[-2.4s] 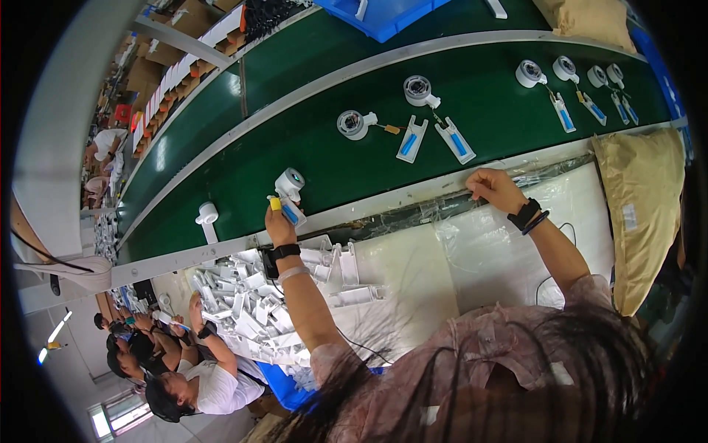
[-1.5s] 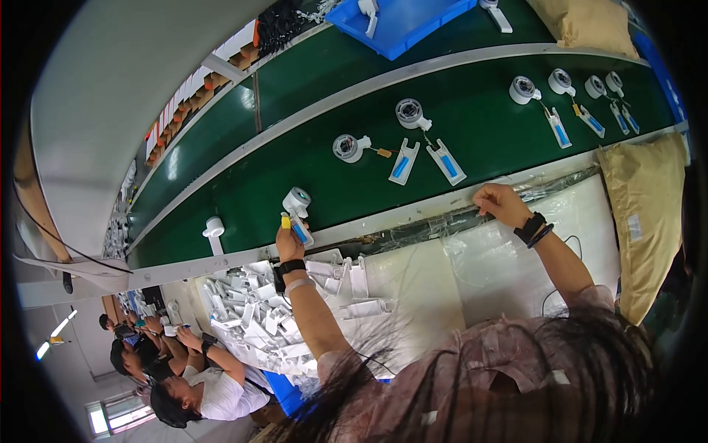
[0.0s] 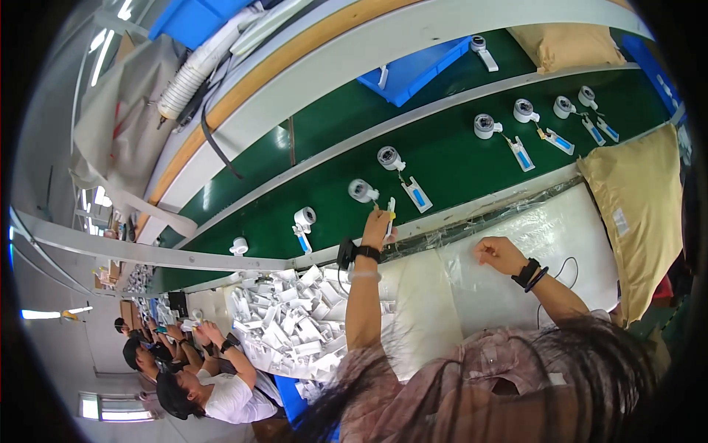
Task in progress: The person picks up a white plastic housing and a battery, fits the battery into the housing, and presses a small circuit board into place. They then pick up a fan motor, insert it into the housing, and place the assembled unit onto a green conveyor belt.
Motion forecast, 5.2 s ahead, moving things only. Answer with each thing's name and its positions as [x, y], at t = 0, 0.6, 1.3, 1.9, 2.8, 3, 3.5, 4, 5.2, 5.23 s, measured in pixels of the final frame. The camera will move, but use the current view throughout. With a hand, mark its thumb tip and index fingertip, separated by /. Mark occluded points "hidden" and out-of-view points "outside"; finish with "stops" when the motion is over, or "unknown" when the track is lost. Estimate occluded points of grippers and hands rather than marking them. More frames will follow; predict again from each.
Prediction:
white fan head with wired battery housing: [376, 205] [490, 358] [503, 377] [525, 381] [534, 372] [536, 367] [538, 361] [538, 355] [531, 345] [531, 345]
left hand: [385, 218]/[381, 215] [454, 326]/[454, 312] [471, 324]/[481, 312] [495, 337]/[495, 318] [502, 345]/[504, 324] [503, 345]/[505, 321] [506, 342]/[507, 320] stops
right hand: [474, 257]/[474, 256] [471, 317]/[466, 319] [505, 313]/[511, 308] [515, 325]/[515, 323] [517, 331]/[519, 328] [517, 332]/[519, 329] [521, 332]/[524, 330] stops

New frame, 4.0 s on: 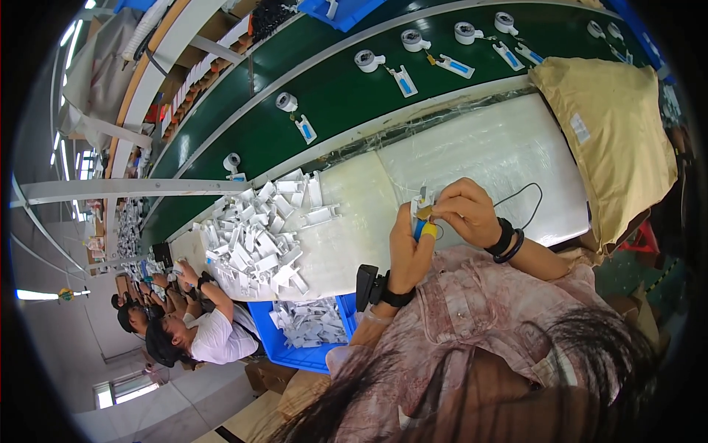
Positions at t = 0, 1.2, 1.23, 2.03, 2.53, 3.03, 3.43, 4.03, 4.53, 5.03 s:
white fan head with wired battery housing: [423, 214] [425, 214] [426, 214] [433, 210] [434, 210] [439, 208] [417, 205] [310, 125] [274, 116] [274, 116]
white fan head with wired battery housing: [297, 119] [297, 119] [297, 119] [297, 119] [297, 119] [297, 119] [297, 119] [251, 134] [237, 139] [243, 206]
left hand: [424, 230]/[426, 209] [426, 228]/[429, 207] [426, 228]/[429, 207] [432, 218]/[433, 203] [436, 218]/[439, 209] [439, 216]/[444, 212] [399, 207]/[401, 191] [279, 144]/[265, 152] [262, 146]/[257, 143] [333, 219]/[334, 205]
right hand: [439, 214]/[439, 209] [441, 216]/[441, 211] [442, 216]/[442, 211] [448, 215]/[446, 210] [446, 219]/[444, 212] [449, 217]/[450, 209] [427, 197]/[425, 190] [325, 117]/[326, 115] [325, 149]/[321, 146] [350, 202]/[344, 196]

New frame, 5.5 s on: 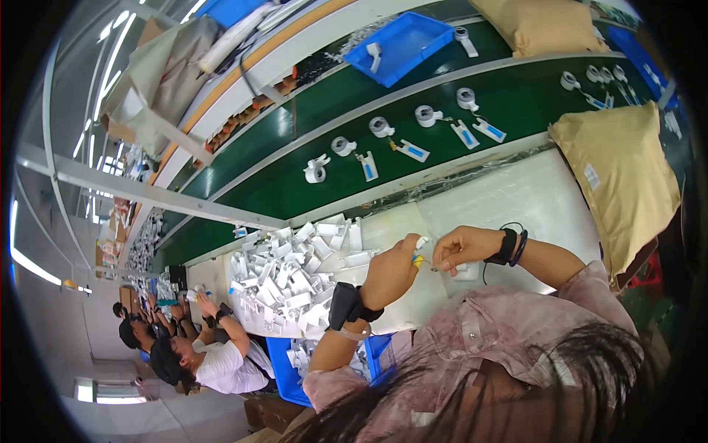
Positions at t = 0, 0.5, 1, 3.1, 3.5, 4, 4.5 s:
white fan head with wired battery housing: [431, 254] [455, 237] [472, 242] [479, 138] [478, 112] [487, 104] [487, 104]
white fan head with wired battery housing: [357, 157] [357, 157] [357, 157] [357, 157] [333, 171] [354, 175] [485, 256]
left hand: [416, 264]/[414, 242] [449, 248]/[449, 234] [467, 268]/[463, 245] [350, 210]/[344, 206] [348, 187]/[336, 190] [357, 190]/[357, 181] [453, 279]/[458, 273]
right hand: [443, 268]/[440, 266] [478, 242]/[480, 235] [478, 256]/[478, 251] [493, 136]/[494, 135] [498, 126]/[495, 122] [464, 204]/[459, 196] [486, 257]/[479, 257]

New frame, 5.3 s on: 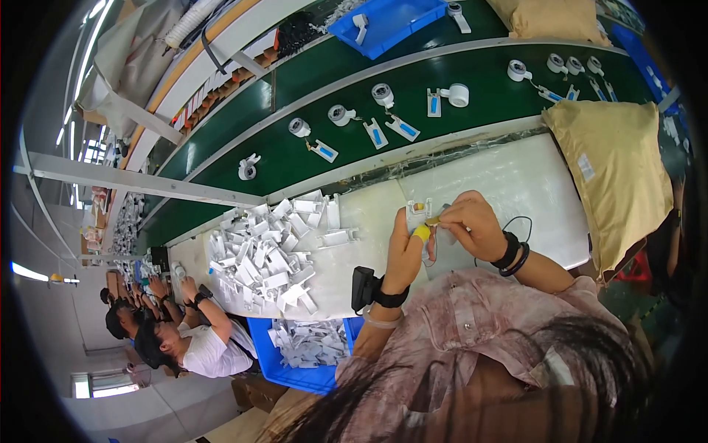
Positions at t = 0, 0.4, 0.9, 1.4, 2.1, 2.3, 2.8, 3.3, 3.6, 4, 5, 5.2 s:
white fan head with wired battery housing: [421, 219] [439, 217] [451, 210] [461, 206] [475, 192] [480, 187] [484, 172] [483, 102] [459, 64] stops
white fan head with wired battery housing: [313, 143] [313, 143] [313, 143] [313, 143] [313, 143] [313, 143] [313, 143] [313, 143] [303, 143] [300, 137] [577, 190] [583, 194]
left hand: [419, 228]/[424, 208] [436, 235]/[439, 210] [444, 234]/[448, 210] [455, 226]/[454, 208] [466, 221]/[467, 212] [470, 217]/[472, 209] [471, 209]/[471, 198] [354, 187]/[352, 178] [310, 156]/[303, 168] [306, 159]/[298, 159] [499, 226]/[501, 194] [503, 211]/[505, 186]
right hand: [447, 225]/[445, 220] [452, 227]/[451, 221] [461, 222]/[459, 218] [467, 221]/[467, 216] [475, 221]/[475, 213] [481, 217]/[480, 211] [482, 207]/[482, 201] [491, 106]/[490, 103] [482, 118]/[477, 108] [491, 170]/[489, 166] [525, 238]/[519, 231] [520, 229]/[521, 221]

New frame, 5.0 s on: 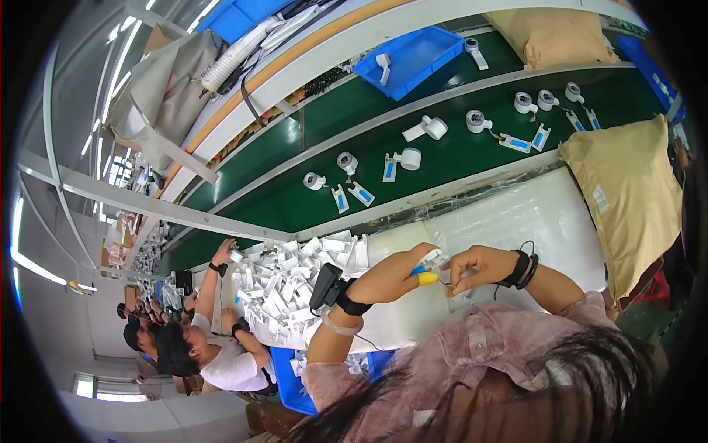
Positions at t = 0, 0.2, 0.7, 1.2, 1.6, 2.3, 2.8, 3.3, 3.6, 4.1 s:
white fan head with wired battery housing: [431, 267] [446, 266] [449, 263] [469, 264] [476, 262] [484, 265] [484, 259] [486, 257] [485, 253] [492, 262]
left hand: [428, 281]/[436, 253] [433, 268]/[437, 246] [452, 270]/[448, 251] [472, 277]/[467, 255] [475, 277]/[476, 255] [480, 270]/[484, 251] [486, 267]/[485, 251] [489, 265]/[485, 246] [492, 261]/[484, 241] [414, 249]/[414, 234]
right hand: [456, 291]/[453, 284] [456, 282]/[461, 274] [474, 262]/[474, 258] [481, 267]/[481, 265] [489, 264]/[488, 263] [498, 265]/[498, 262] [497, 262]/[498, 256] [501, 260]/[501, 254] [502, 256]/[502, 251] [498, 250]/[496, 248]

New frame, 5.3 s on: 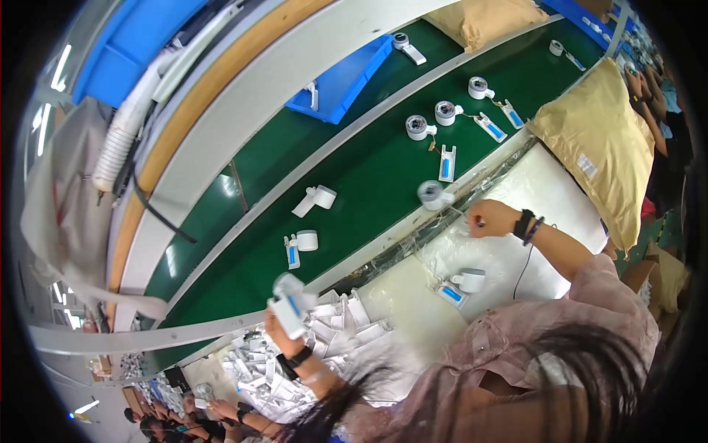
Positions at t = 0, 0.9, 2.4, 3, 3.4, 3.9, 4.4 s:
white fan head with wired battery housing: [285, 309] [502, 240] stops
white fan head with wired battery housing: [295, 299] [523, 235] stops
white fan head with wired battery housing: [454, 206] [531, 212] [544, 238] stops
white fan head with wired battery housing: [437, 148] [444, 153] [556, 318] [550, 322] [563, 320] stops
left hand: [284, 305]/[280, 299] [437, 194]/[424, 187] [495, 304]/[490, 268] [503, 300]/[502, 279] [510, 307]/[508, 282] [513, 305]/[511, 282] [509, 300]/[506, 283]
right hand: [474, 237]/[479, 228] [513, 218]/[514, 215] [524, 305]/[517, 303] [522, 294]/[524, 290] stops

